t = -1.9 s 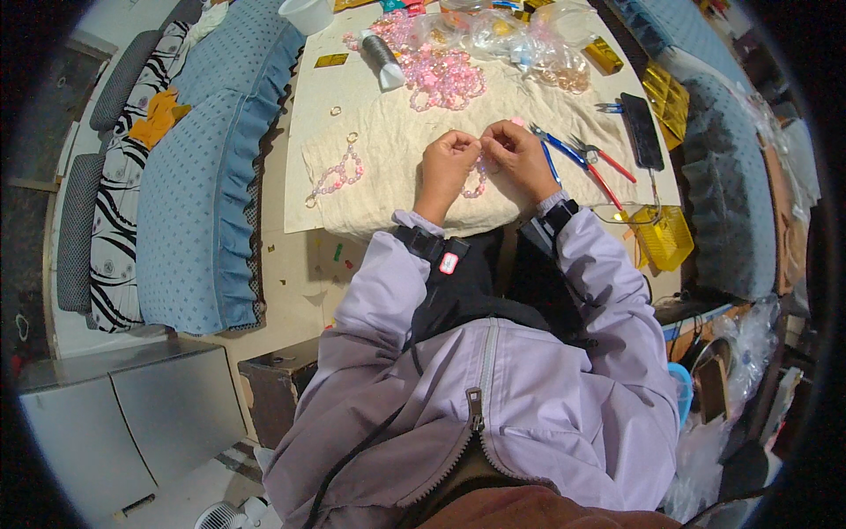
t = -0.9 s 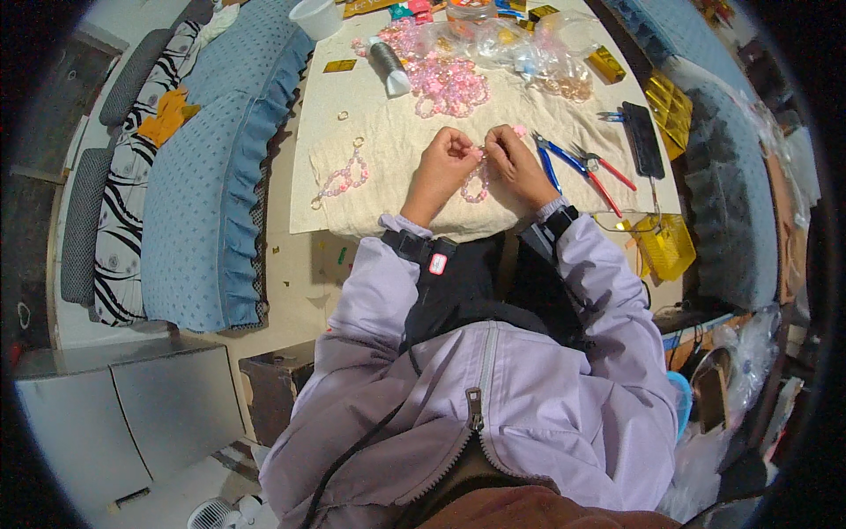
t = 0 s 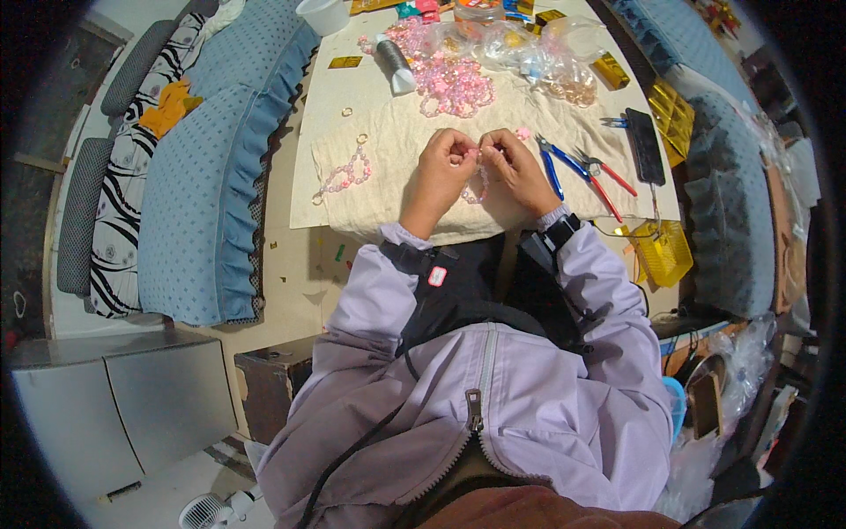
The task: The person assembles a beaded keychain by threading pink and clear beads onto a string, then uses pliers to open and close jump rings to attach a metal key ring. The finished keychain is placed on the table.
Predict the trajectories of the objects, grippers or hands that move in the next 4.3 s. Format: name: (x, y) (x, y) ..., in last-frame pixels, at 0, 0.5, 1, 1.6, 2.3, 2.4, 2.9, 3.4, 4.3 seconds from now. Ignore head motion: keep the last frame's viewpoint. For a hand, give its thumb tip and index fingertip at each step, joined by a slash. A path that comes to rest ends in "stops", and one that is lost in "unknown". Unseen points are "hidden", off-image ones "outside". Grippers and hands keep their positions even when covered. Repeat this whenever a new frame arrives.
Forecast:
pink beaded keychain with gold ring: (476, 183) (476, 184) (477, 183) (485, 167) (480, 169) (480, 167) (486, 181) (487, 159) (479, 155)
left hand: (474, 153)/(468, 147) (475, 155)/(471, 150) (475, 157)/(473, 143) (476, 146)/(484, 145) (483, 148)/(485, 146) (483, 148)/(485, 146) (485, 153)/(486, 153) (486, 151)/(487, 150) (475, 147)/(476, 148)
right hand: (484, 152)/(483, 146) (483, 153)/(484, 152) (487, 151)/(486, 152) (488, 148)/(491, 137) (489, 155)/(494, 141) (489, 155)/(495, 142) (491, 161)/(497, 146) (503, 156)/(506, 145) (586, 176)/(599, 155)

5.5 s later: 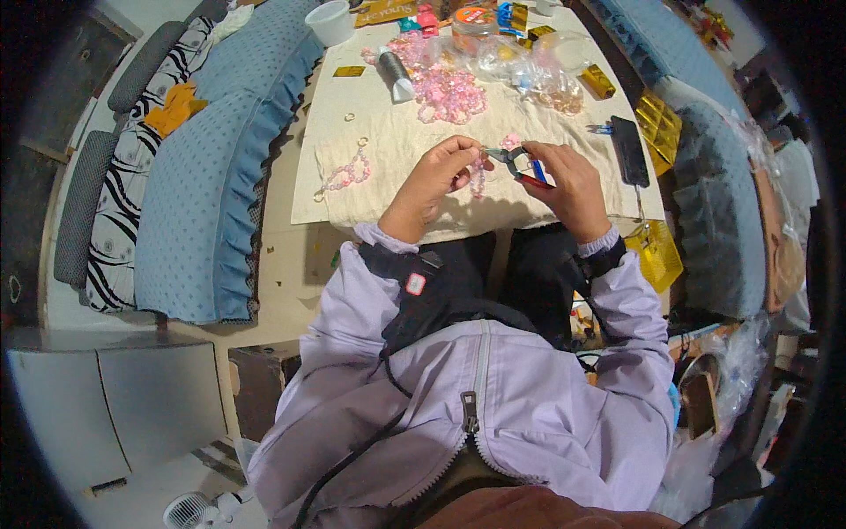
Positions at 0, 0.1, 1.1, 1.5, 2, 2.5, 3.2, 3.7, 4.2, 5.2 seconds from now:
pink beaded keychain with gold ring: (477, 177) (492, 178) (492, 175) (495, 188) (492, 172) (490, 166) (509, 180) (509, 188) stops
red-handled pliers: (525, 165) (524, 165) (534, 167) (533, 169) (534, 167) (532, 170) (539, 169) (540, 178) stops
left hand: (475, 151)/(480, 152) (475, 148)/(483, 150) (484, 146)/(501, 145) (479, 153)/(491, 158) (483, 150)/(488, 148) (489, 153)/(490, 151) (494, 160)/(498, 161) (498, 164)/(508, 169) stops
right hand: (528, 180)/(525, 143) (529, 181)/(528, 143) (541, 178)/(539, 142) (537, 184)/(537, 145) (533, 184)/(539, 142) (530, 189)/(534, 147) (536, 188)/(541, 144) (537, 198)/(535, 148) (545, 204)/(536, 154) (545, 199)/(540, 155)

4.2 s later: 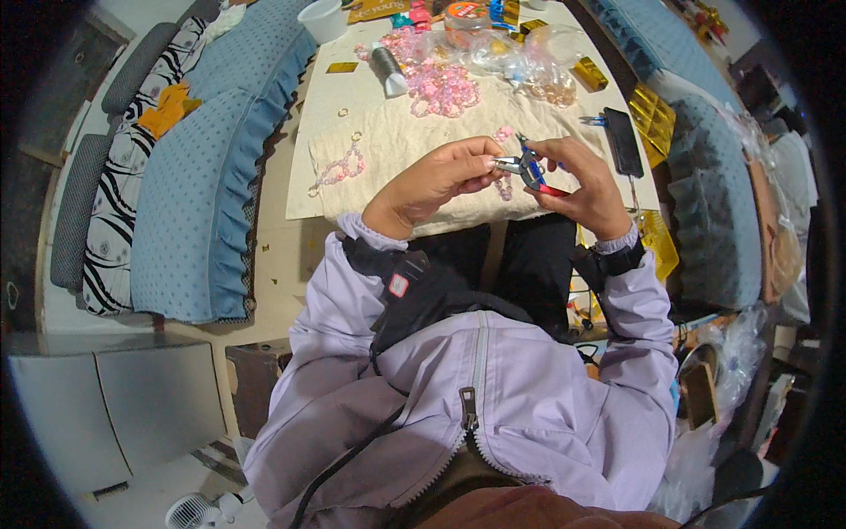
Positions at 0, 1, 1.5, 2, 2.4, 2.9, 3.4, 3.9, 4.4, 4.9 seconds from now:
pink beaded keychain with gold ring: (504, 183) (502, 182) (505, 184) (505, 187) (501, 186) (486, 175) (479, 147) (480, 145) (488, 140) (494, 133)
red-handled pliers: (535, 172) (535, 170) (538, 166) (534, 167) (532, 168) (585, 147) (588, 157) stops
left hand: (495, 158)/(504, 168) (490, 156)/(500, 164) (483, 150)/(494, 158) (488, 158)/(496, 161) (487, 157)/(497, 158) (473, 148)/(485, 148) (474, 135)/(484, 136) (480, 141)/(494, 134) (476, 140)/(483, 130) (485, 155)/(490, 125)
right hand: (539, 194)/(529, 144) (539, 189)/(533, 145) (538, 189)/(534, 138) (537, 187)/(530, 140) (535, 190)/(529, 148) (570, 152)/(585, 133) (490, 141)/(481, 131) (484, 143)/(477, 140) (498, 126)/(497, 127) (496, 117)/(496, 117)

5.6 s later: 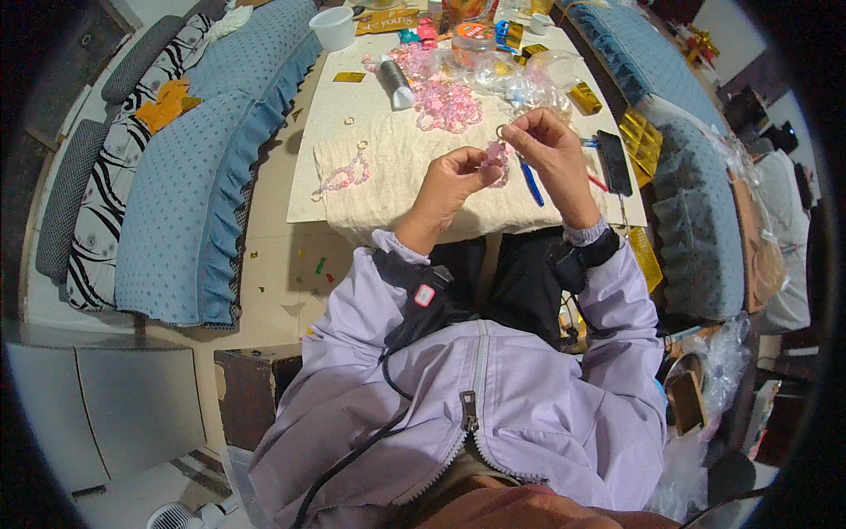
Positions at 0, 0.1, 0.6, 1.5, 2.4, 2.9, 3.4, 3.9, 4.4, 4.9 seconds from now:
pink beaded keychain with gold ring: (497, 161) (497, 161) (493, 162) (491, 112) stops
pink beaded keychain with gold ring: (358, 168) (358, 168) (358, 168) hidden (369, 148) (435, 187) (451, 182) (457, 187) stops
small pink charm: hidden hidden hidden hidden hidden (499, 154) (465, 166) (466, 170) (463, 172) (459, 168)
left hand: (496, 170)/(496, 162) (499, 174)/(498, 164) (483, 180)/(486, 163) (361, 161)/(366, 146) (363, 149)/(358, 149) (442, 161)/(436, 160) (453, 163)/(448, 158) (455, 172)/(454, 161) stops
right hand: (506, 129)/(510, 130) (506, 130)/(511, 131) (500, 131)/(508, 134) (517, 112)/(518, 109) (543, 178)/(546, 167) (506, 150)/(505, 146) (470, 164)/(468, 165) (471, 168)/(470, 168) (468, 170)/(468, 162) (457, 170)/(463, 165)

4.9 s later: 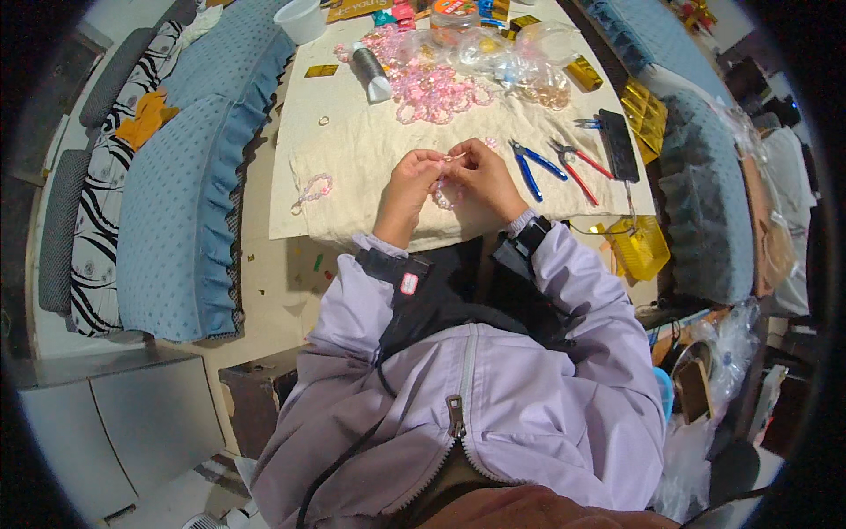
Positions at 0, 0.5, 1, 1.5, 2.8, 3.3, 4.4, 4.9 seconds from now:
pink beaded keychain with gold ring: (447, 190) (446, 193) (446, 193) (446, 193) (451, 183) (457, 167) (463, 171) (457, 203)
small pink charm: (447, 161) (431, 166) (427, 168) (436, 170) hidden hidden hidden hidden
left hand: (441, 165)/(440, 156) (423, 164)/(425, 154) (435, 165)/(428, 158) (447, 167)/(440, 168) (451, 150)/(456, 148) (454, 162)/(453, 159) (459, 163)/(459, 165) (466, 170)/(468, 169)
right hand: (445, 164)/(451, 157) (467, 151)/(467, 143) (439, 141)/(442, 136) (458, 161)/(457, 163) (463, 149)/(466, 146) (471, 159)/(472, 154) stops

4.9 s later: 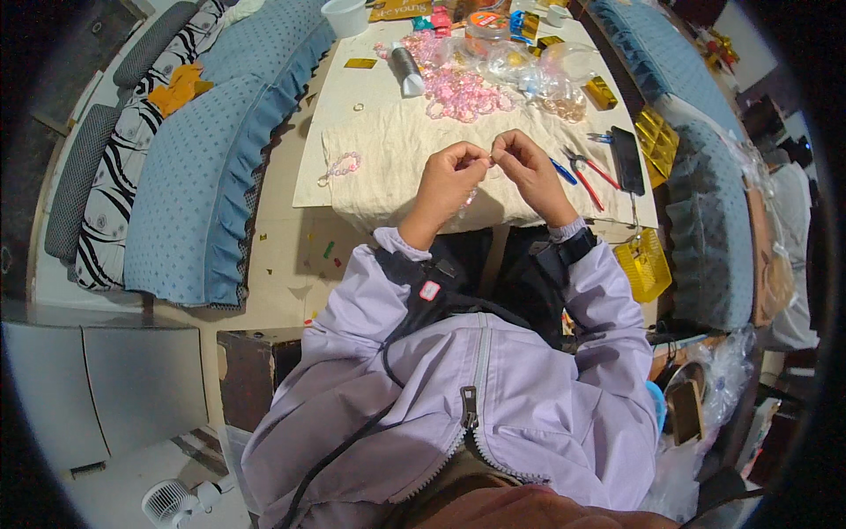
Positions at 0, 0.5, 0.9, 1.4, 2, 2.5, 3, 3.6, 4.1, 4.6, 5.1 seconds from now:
pink beaded keychain with gold ring: (475, 189) (473, 195) (493, 172) (495, 172) (495, 177) (493, 181) (493, 176) (491, 183) (485, 178) (486, 174) (499, 161)
left hand: (486, 160)/(488, 161) (486, 162)/(488, 155) (484, 154)/(486, 154) (487, 150)/(487, 155) (486, 152)/(481, 151) (487, 158)/(496, 163) (486, 157)/(490, 158) (489, 163)/(487, 163) (487, 158)/(479, 154) (486, 153)/(481, 148) (497, 168)/(499, 149)
right hand: (494, 152)/(495, 152) (496, 151)/(497, 151) (496, 150)/(496, 150) (497, 152)/(497, 153) (496, 164)/(500, 154) (496, 167)/(496, 157) (496, 159)/(497, 156) (498, 161)/(499, 158) (493, 159)/(494, 154) (494, 155)/(498, 145) (501, 140)/(505, 136)

